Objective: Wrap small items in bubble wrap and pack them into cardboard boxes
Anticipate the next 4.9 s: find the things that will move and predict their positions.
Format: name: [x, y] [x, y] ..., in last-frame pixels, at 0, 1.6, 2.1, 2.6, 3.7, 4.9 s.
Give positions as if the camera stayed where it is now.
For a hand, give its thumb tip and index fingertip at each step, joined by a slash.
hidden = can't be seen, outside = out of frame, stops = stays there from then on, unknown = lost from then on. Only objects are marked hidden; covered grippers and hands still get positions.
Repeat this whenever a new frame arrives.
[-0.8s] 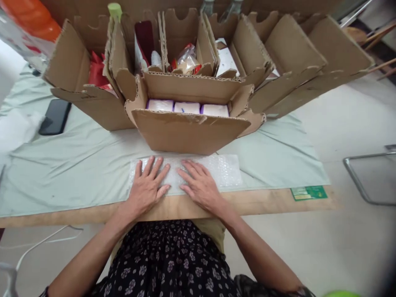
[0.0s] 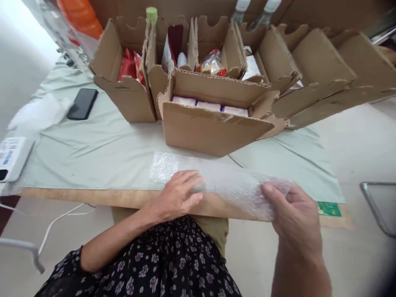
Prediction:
clear bubble wrap sheet: [217, 181] [182, 172] [181, 173] [257, 58] [220, 99] [197, 145]
open cardboard box with purple packs: [217, 120] [217, 120] [217, 120] [217, 120] [217, 120] [207, 155]
left hand: [201, 193]/[203, 179] [162, 164]/[166, 160] [157, 167]/[155, 166] unknown
right hand: [258, 180]/[259, 181] [205, 168]/[201, 163] [201, 173]/[204, 176] [323, 59]/[361, 54] [301, 80]/[286, 91] [233, 171]/[236, 159]

